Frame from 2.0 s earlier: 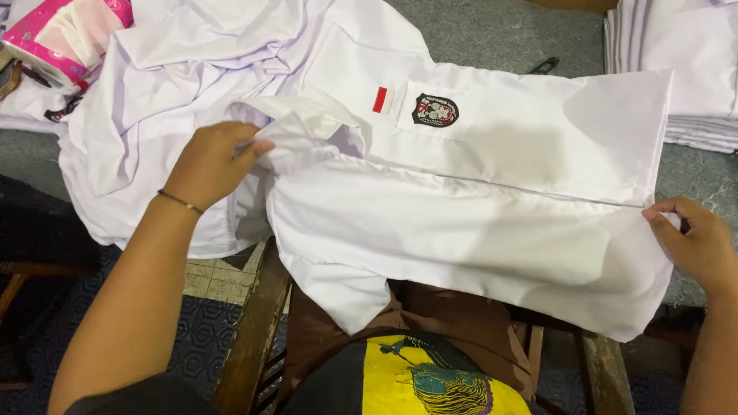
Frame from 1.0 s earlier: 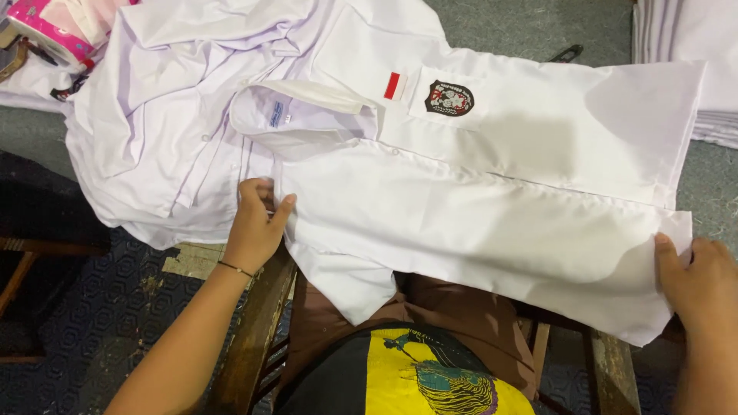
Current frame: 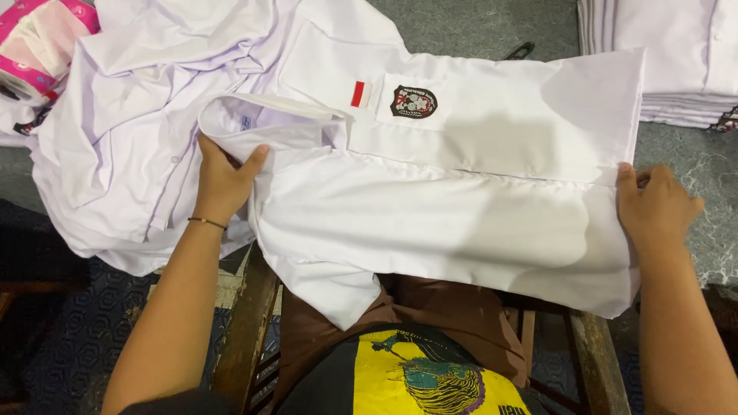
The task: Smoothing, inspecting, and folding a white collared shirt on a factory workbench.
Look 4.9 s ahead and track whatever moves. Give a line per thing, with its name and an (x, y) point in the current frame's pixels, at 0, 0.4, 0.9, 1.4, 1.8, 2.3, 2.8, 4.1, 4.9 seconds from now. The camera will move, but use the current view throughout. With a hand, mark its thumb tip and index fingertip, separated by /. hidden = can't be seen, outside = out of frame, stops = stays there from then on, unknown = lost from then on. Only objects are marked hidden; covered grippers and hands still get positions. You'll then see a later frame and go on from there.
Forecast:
white collared shirt with crest and flag patch: (438, 171) (440, 172) (442, 171) (440, 164) (434, 133) (434, 147) (431, 151) (429, 157) (431, 149)
left hand: (264, 148)/(221, 127) (259, 114)/(226, 100) (235, 96)/(229, 81) (201, 60)/(194, 66) (194, 6)/(185, 17) (242, 111)/(231, 96) (316, 193)/(312, 160) (255, 211)/(244, 204) (378, 189)/(372, 162)
right hand: (627, 165)/(640, 184) (626, 163)/(636, 182) (620, 156)/(636, 167) (636, 133)/(646, 148) (646, 86)/(656, 100) (601, 143)/(616, 131) (543, 230)/(544, 187) (635, 258)/(606, 242) (392, 205)/(400, 167)

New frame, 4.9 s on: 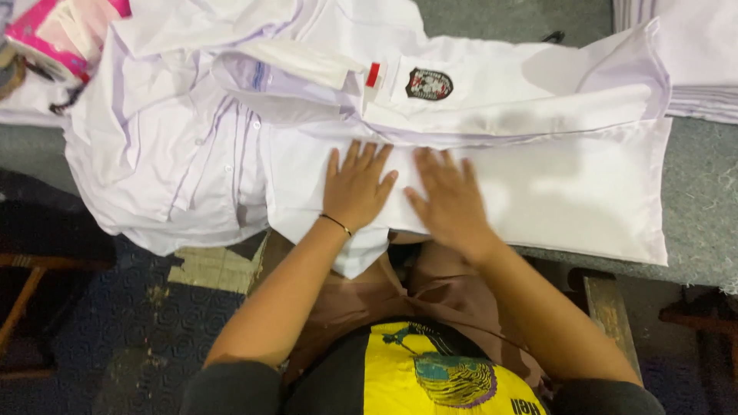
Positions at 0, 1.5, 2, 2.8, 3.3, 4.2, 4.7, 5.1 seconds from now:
left hand: (393, 174)/(389, 147) (326, 153)/(322, 130) (330, 152)/(326, 127) (332, 153)/(325, 129) (412, 187)/(419, 149) (399, 185)/(406, 159) (348, 181)/(344, 147) (287, 184)/(284, 153)
right hand: (407, 190)/(417, 153) (547, 169)/(560, 139) (560, 175)/(582, 148) (641, 183)/(670, 160) (415, 184)/(412, 156) (444, 198)/(443, 161) (461, 188)/(463, 150) (543, 186)/(575, 161)

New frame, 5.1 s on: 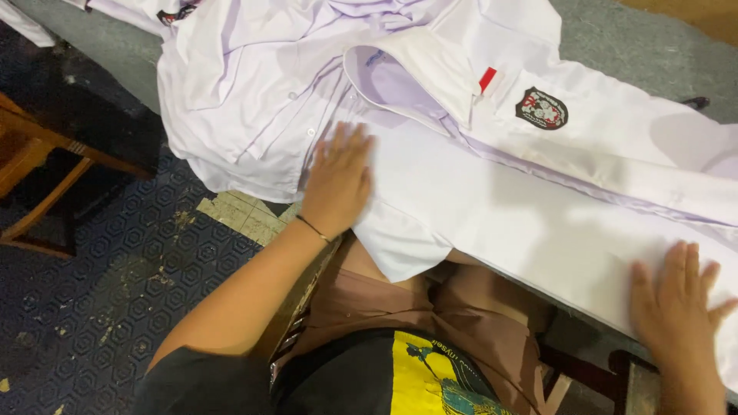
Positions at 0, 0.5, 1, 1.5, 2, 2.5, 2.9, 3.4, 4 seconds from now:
white collared shirt with crest and flag patch: (540, 175) (540, 175) (540, 175) (548, 173) (556, 186) (584, 183) (593, 180) (597, 165) (585, 159)
left hand: (367, 169)/(373, 135) (472, 206)/(487, 175) (375, 161)/(379, 134) (355, 163)/(346, 134) (371, 200)/(361, 164) (444, 190)/(463, 159) (445, 153)/(443, 153) (440, 117)/(446, 103) (455, 123)/(446, 111)
right hand: (639, 262)/(682, 246) (550, 231)/(567, 191) (719, 294)/outside outside outside (698, 254)/(725, 242) (494, 129)/(495, 88) (482, 112)/(484, 105) (470, 121)/(467, 118)

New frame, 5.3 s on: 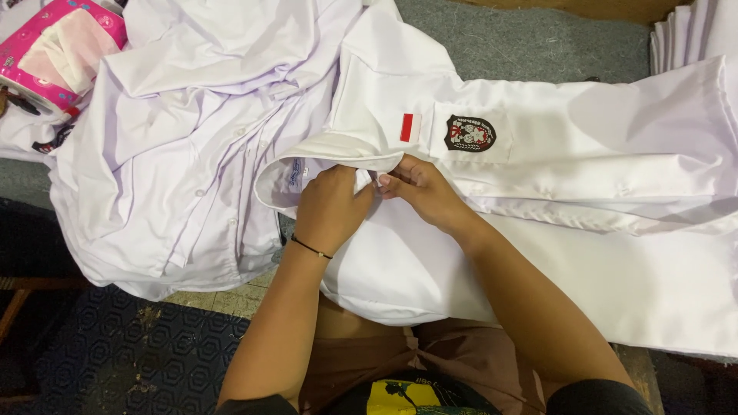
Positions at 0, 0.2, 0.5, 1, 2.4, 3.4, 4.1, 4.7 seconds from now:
left hand: (367, 183)/(357, 173) (368, 183)/(357, 174) (364, 184)/(356, 170) (372, 177)/(357, 161) (376, 204)/(383, 135) (360, 180)/(368, 176) (367, 181)/(373, 182) (361, 168)/(370, 163)
right hand: (377, 178)/(372, 170) (375, 177)/(371, 168) (383, 176)/(379, 169) (383, 175)/(386, 179) (382, 180)/(388, 179) (385, 180)/(383, 168) (386, 171)/(387, 176) (382, 174)/(389, 164)

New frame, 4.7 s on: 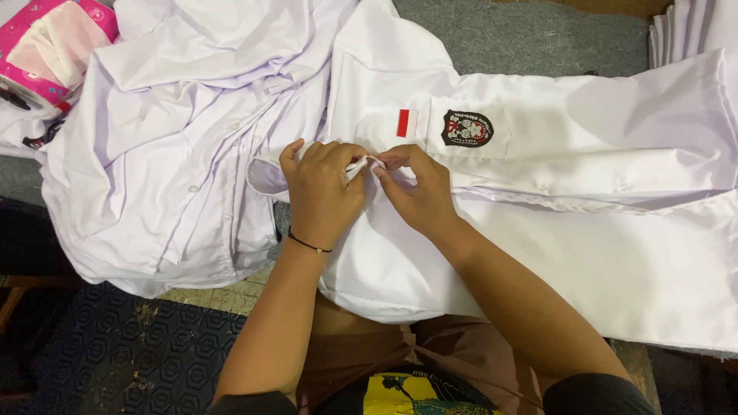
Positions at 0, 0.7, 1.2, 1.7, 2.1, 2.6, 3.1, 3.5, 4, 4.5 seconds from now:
left hand: (357, 163)/(366, 157) (371, 163)/(377, 166) (370, 173)/(384, 138) (361, 172)/(368, 164) (366, 169)/(372, 167) (374, 168)/(376, 167) (369, 161)/(373, 160) (365, 168)/(376, 163) (372, 167)/(375, 171) (360, 184)/(360, 180)
right hand: (378, 169)/(385, 159) (382, 171)/(390, 155) (378, 172)/(379, 165) (378, 169)/(375, 165) (383, 165)/(381, 158) (387, 161)/(380, 162) (381, 161)/(379, 155) (376, 171)/(379, 166) (387, 174)/(392, 185) (373, 187)/(381, 185)

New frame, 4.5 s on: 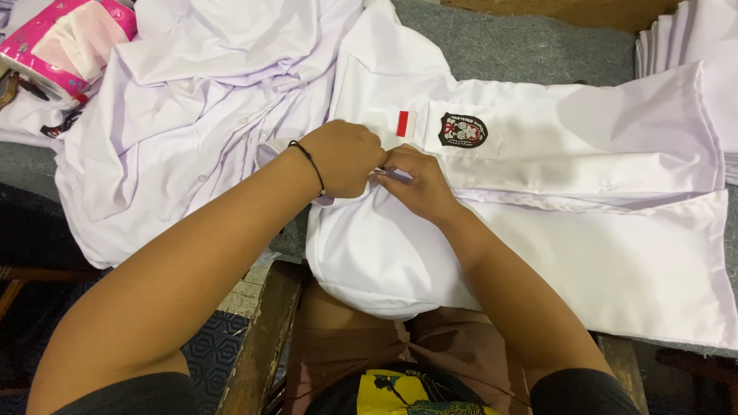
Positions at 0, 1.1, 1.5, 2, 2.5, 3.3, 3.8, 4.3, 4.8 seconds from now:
left hand: (360, 175)/(360, 172) (379, 163)/(375, 158) (361, 148)/(353, 172) (345, 189)/(362, 123) (313, 158)/(325, 162) (342, 174)/(352, 177) (328, 182)/(335, 188) (410, 188)/(418, 188) (406, 178)/(416, 158)
right hand: (372, 178)/(379, 176) (387, 172)/(390, 179) (386, 170)/(390, 180) (379, 165)/(376, 150) (378, 169)/(375, 156) (378, 175)/(373, 171) (390, 169)/(387, 165) (423, 186)/(415, 169) (438, 164)/(440, 165)

